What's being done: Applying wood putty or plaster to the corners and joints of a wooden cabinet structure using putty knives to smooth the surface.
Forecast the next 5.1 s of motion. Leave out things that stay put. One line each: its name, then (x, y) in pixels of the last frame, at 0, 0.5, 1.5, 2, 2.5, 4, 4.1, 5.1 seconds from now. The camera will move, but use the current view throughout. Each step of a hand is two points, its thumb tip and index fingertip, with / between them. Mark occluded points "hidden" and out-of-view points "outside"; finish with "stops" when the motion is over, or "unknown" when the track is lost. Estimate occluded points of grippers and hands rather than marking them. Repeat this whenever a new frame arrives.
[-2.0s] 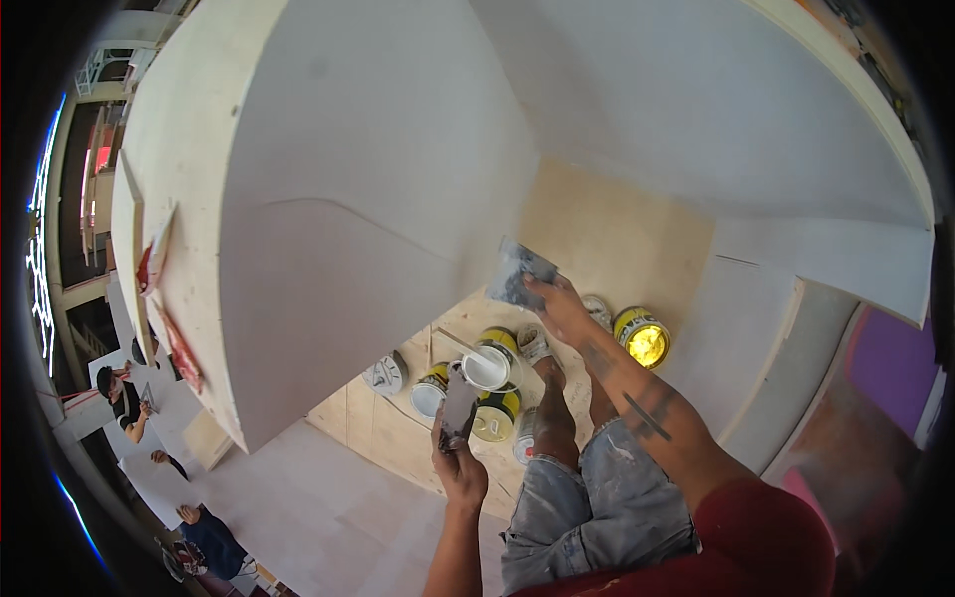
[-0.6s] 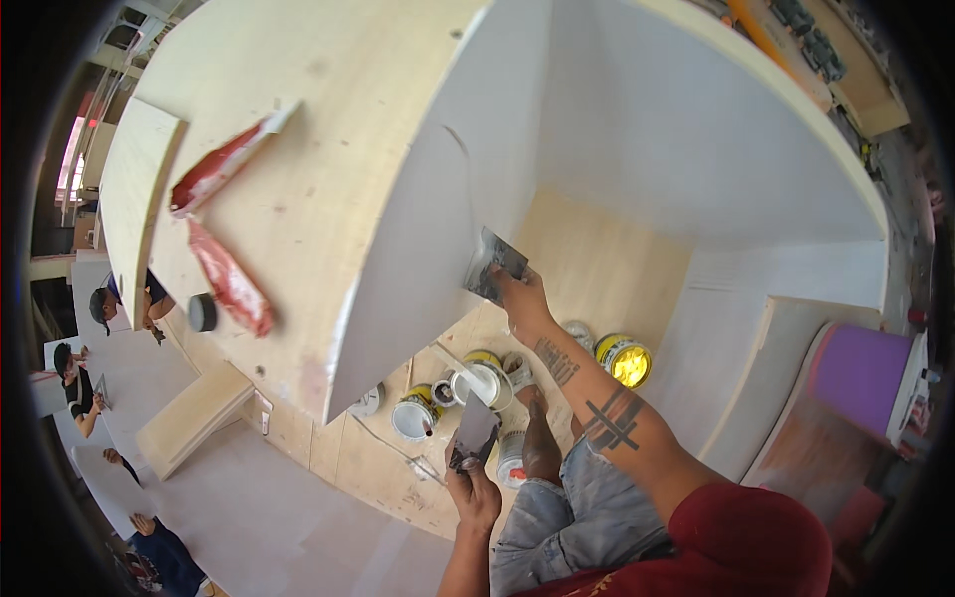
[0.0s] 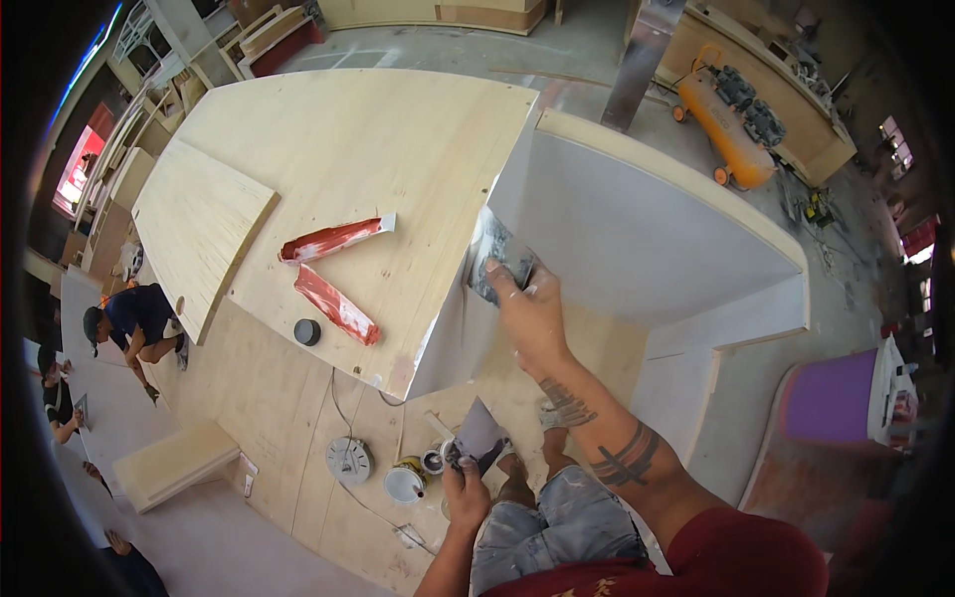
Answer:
small metal putty scraper: (500, 260) (495, 462) (502, 385) (480, 360) (482, 360) (485, 461) (501, 440) (494, 373)
wide metal putty scraper: (477, 436) (474, 411) (452, 470) (448, 482) (445, 480) (461, 419) (462, 434) (446, 462)
left hand: (466, 455)/(467, 440) (451, 423)/(476, 412) (449, 486)/(458, 456) (440, 502)/(438, 478) (439, 497)/(435, 476) (435, 437)/(464, 423) (434, 436)/(461, 422) (446, 479)/(453, 452)
right hand: (489, 262)/(490, 250) (529, 469)/(501, 466) (505, 381)/(501, 380) (476, 358)/(473, 358) (479, 357)/(476, 357) (517, 487)/(481, 484) (525, 472)/(493, 464) (491, 372)/(488, 371)

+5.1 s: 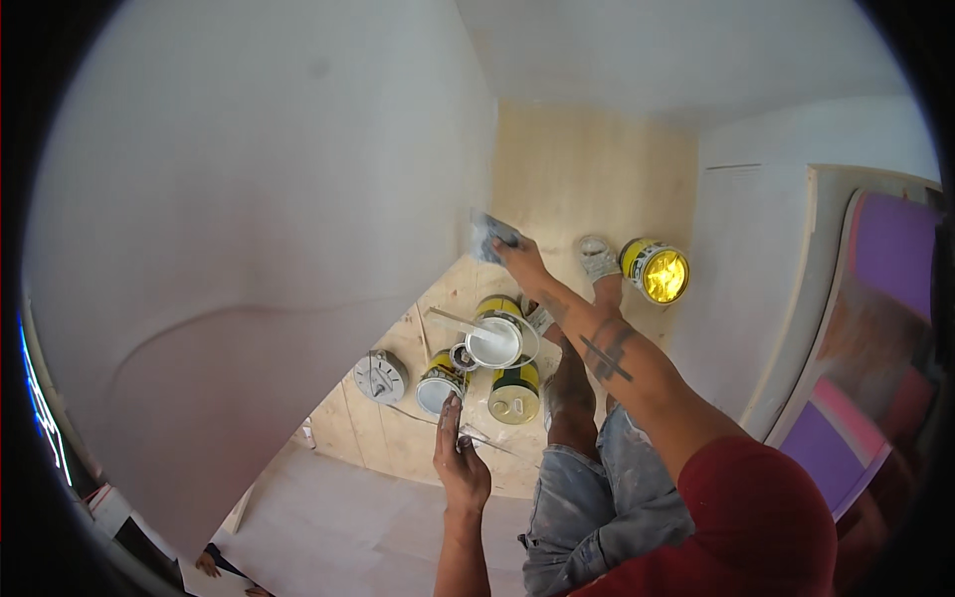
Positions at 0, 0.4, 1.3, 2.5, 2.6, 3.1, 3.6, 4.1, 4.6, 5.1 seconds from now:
small metal putty scraper: (494, 237) (460, 242) (455, 264) outside hidden (493, 418) (443, 291) (351, 429) outside (489, 349)
wide metal putty scraper: (452, 416) (469, 420) (459, 406) (463, 458) (439, 453) (405, 562) (399, 539) (437, 460) (403, 478) (419, 514)
left hand: (460, 439)/(457, 401) (467, 442)/(459, 413) (455, 431)/(447, 407) (415, 449)/(434, 419) (417, 478)/(434, 453) (348, 548)/(358, 523) (359, 533)/(369, 507) (404, 465)/(414, 438) (394, 505)/(400, 476) (380, 516)/(391, 482)
right hand: (489, 238)/(486, 236) (457, 245)/(457, 236) (452, 259)/(447, 260) unknown

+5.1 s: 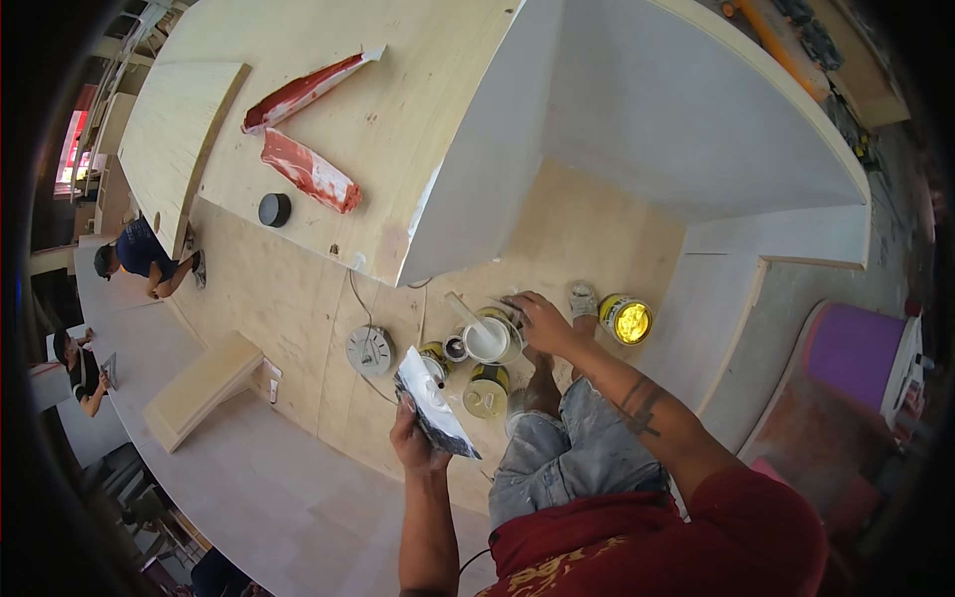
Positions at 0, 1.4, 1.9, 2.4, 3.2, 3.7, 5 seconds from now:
small metal putty scraper: (510, 312) (597, 250) (577, 206) (576, 188) (580, 183) (591, 183) (602, 272)
wide metal putty scraper: (433, 406) (510, 344) (586, 252) (565, 251) (564, 249) (552, 237) (569, 258)
left hand: (402, 398)/(420, 375) (475, 349)/(484, 328) (561, 248)/(570, 242) (546, 249)/(551, 240) (542, 250)/(551, 241) (537, 249)/(541, 238) (560, 274)/(569, 263)
right hand: (519, 313)/(504, 296) (598, 268)/(596, 252) (583, 200)/(576, 205) (581, 186)/(582, 187) (583, 180)/(586, 179) (597, 183)/(595, 180) (621, 271)/(611, 274)

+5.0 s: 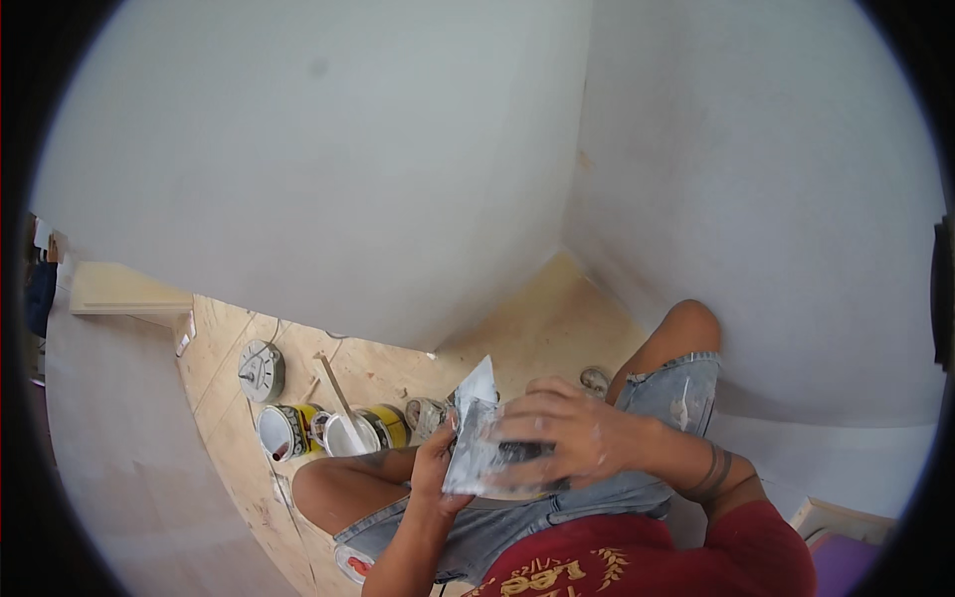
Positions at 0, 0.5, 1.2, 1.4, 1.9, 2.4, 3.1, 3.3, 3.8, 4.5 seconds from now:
small metal putty scraper: (489, 452) (551, 359) (541, 281) (552, 271) (551, 259) (549, 255) (555, 256) (545, 253) (550, 241) (558, 187)
wide metal putty scraper: (475, 397) (428, 405) (438, 344) (460, 332) (474, 345) (473, 346) (476, 349) (471, 349) stops
left hand: (444, 416)/(472, 404) (408, 431)/(404, 406) (407, 375)/(444, 322) (434, 355)/(462, 314) (461, 377)/(476, 330) (440, 371)/(472, 328) (444, 372)/(473, 332) (447, 374)/(470, 332) (451, 376)/(472, 330) (440, 366)/(462, 330)
right hand: (542, 462)/(493, 471) (554, 376)/(543, 348) (555, 271)/(547, 267) (563, 265)/(560, 261) (557, 250)/(554, 251) (557, 246)/(555, 245) (557, 247)/(554, 247) (552, 238)/(546, 238) (559, 225)/(554, 223) (566, 166)/(562, 165)

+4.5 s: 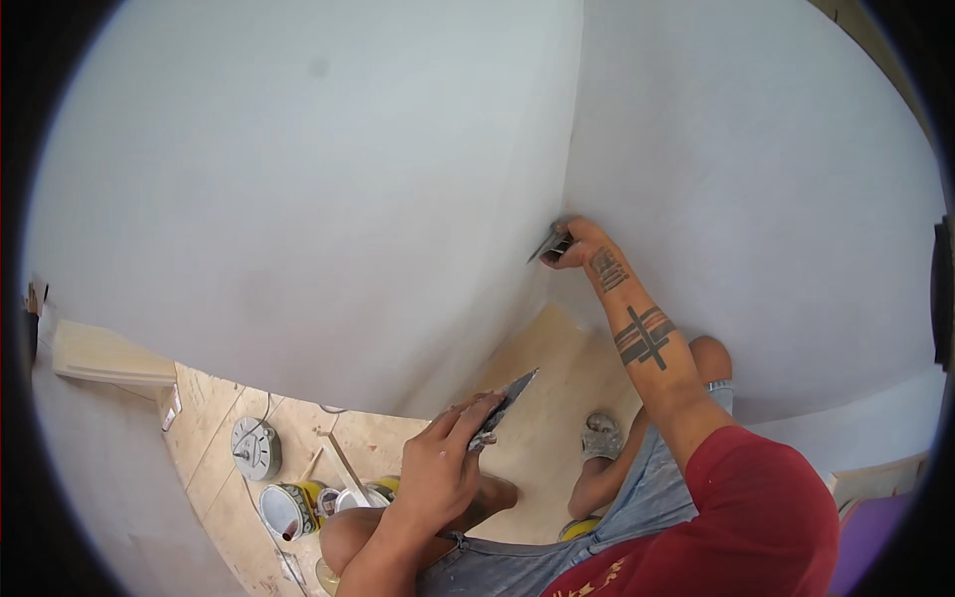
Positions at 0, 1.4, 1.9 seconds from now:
small metal putty scraper: (551, 243) (563, 345) (553, 349)
wide metal putty scraper: (504, 407) (414, 385) (484, 393)
left hand: (475, 435)/(495, 396) (417, 412)/(383, 387) (461, 417)/(492, 375)
right hand: (557, 222)/(552, 221) (565, 352)/(553, 324) (579, 334)/(560, 331)

